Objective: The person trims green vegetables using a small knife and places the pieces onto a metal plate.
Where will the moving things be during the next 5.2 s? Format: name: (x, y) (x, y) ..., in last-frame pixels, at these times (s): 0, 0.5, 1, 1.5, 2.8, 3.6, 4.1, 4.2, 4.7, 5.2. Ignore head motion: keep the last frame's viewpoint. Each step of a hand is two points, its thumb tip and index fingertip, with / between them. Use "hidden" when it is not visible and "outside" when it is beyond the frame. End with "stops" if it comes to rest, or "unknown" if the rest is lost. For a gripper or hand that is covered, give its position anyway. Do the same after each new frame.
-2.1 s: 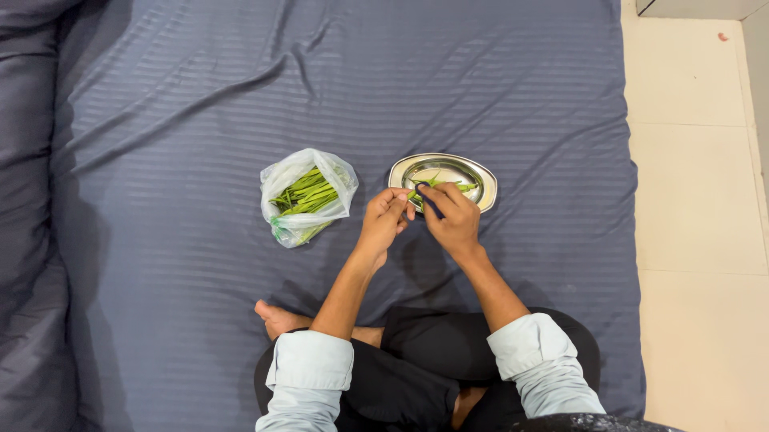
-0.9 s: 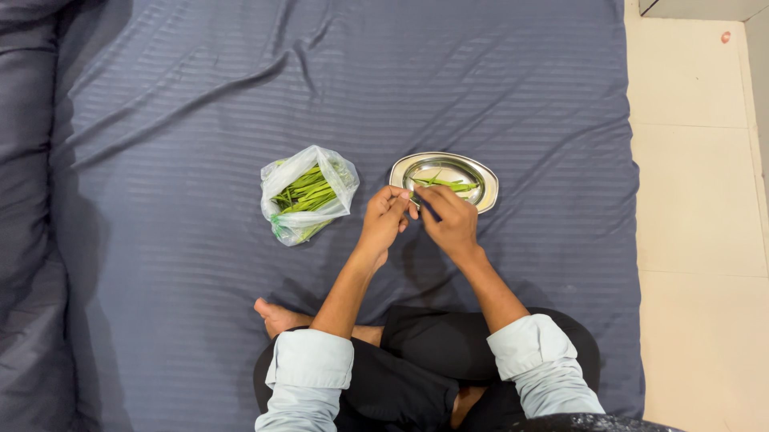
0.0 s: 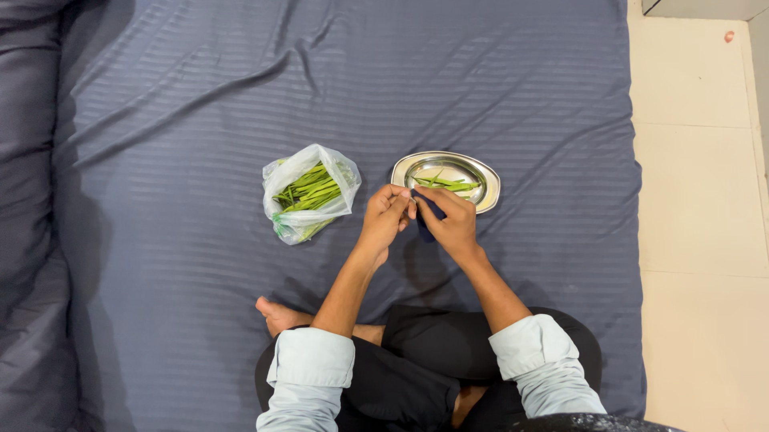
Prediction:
small knife with dark blue handle: (428, 205) (430, 204) (432, 203) (435, 199) (434, 204) (459, 189) (423, 209) (437, 199) (429, 206) (422, 214)
green bean pod: (413, 200) (416, 196) (416, 194) (421, 193) (422, 201) (430, 190) (415, 199) (427, 180) (419, 188) (425, 180)
left hand: (406, 189)/(413, 197) (408, 191)/(414, 197) (407, 191)/(414, 195) (413, 194)/(420, 198) (419, 206)/(424, 196) (415, 205)/(415, 192) (407, 198)/(416, 200) (410, 200)/(418, 205) (408, 195)/(418, 198) (407, 194)/(418, 199)
right hand: (419, 200)/(419, 184) (424, 197)/(423, 184) (425, 195)/(425, 182) (423, 197)/(428, 179) (428, 198)/(426, 184) (454, 182)/(454, 169) (419, 205)/(418, 191) (430, 192)/(429, 180) (425, 200)/(420, 186) (419, 211)/(412, 196)

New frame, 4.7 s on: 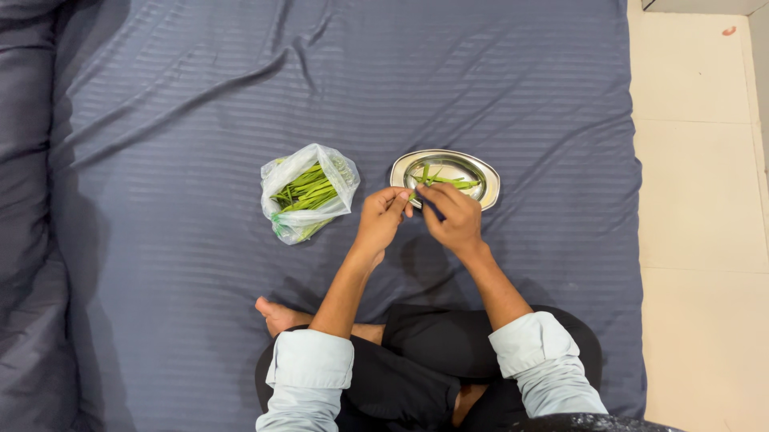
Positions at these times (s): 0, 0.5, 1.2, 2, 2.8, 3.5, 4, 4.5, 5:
small knife with dark blue handle: (429, 204) (422, 213) (442, 199) (439, 202) (448, 198) (461, 187) (439, 197) (423, 204) (434, 201)
green bean pod: (419, 186) (425, 178) (427, 197) (426, 200) (431, 196) (438, 194) (419, 190) (424, 186) (420, 194)
left hand: (407, 193)/(418, 197) (407, 192)/(418, 197) (417, 199)/(427, 201) (420, 212)/(425, 206) (422, 208)/(430, 195) (424, 204)/(431, 193) (409, 193)/(419, 188) stops
right hand: (425, 199)/(420, 184) (419, 209)/(412, 194) (435, 194)/(433, 180) (434, 197)/(433, 184) (441, 190)/(441, 176) (456, 180)/(458, 170) (432, 191)/(430, 176) (426, 204)/(416, 186) (429, 193)/(425, 177)

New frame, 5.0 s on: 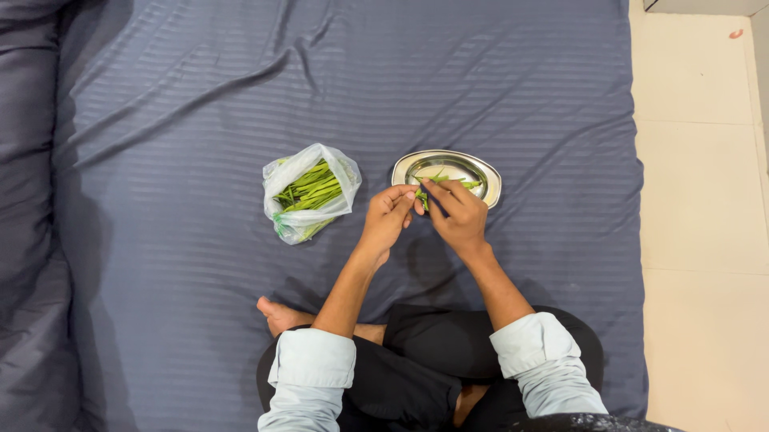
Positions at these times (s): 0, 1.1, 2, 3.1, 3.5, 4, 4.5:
small knife with dark blue handle: (435, 202) (444, 198) (451, 195) (458, 187) (441, 200) (427, 206) (438, 200)
green bean pod: (422, 196) (434, 192) (431, 194) (429, 189) (421, 182) (426, 174) (424, 190)
left hand: (412, 194)/(424, 190) (421, 204)/(432, 196) (424, 206)/(426, 201) (407, 200)/(413, 192) (409, 191)/(418, 200) stops
right hand: (430, 194)/(426, 178) (437, 192)/(437, 177) (446, 189)/(448, 176) (452, 182)/(453, 166) (438, 194)/(435, 179) (425, 203)/(420, 189) (431, 192)/(428, 179)

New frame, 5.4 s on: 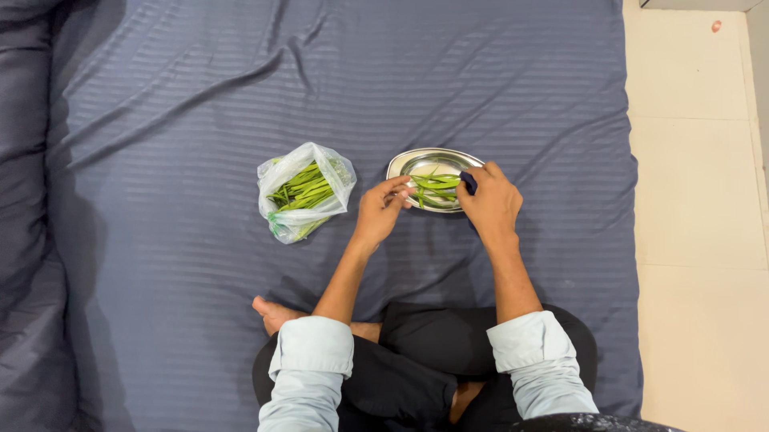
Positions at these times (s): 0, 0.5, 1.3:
small knife with dark blue handle: (467, 181) (466, 178) (439, 195)
left hand: (405, 191)/(410, 178) (407, 192)/(405, 180) (310, 177)/(314, 174)
right hand: (462, 180)/(469, 170) (462, 177)/(466, 168) (431, 193)/(429, 181)

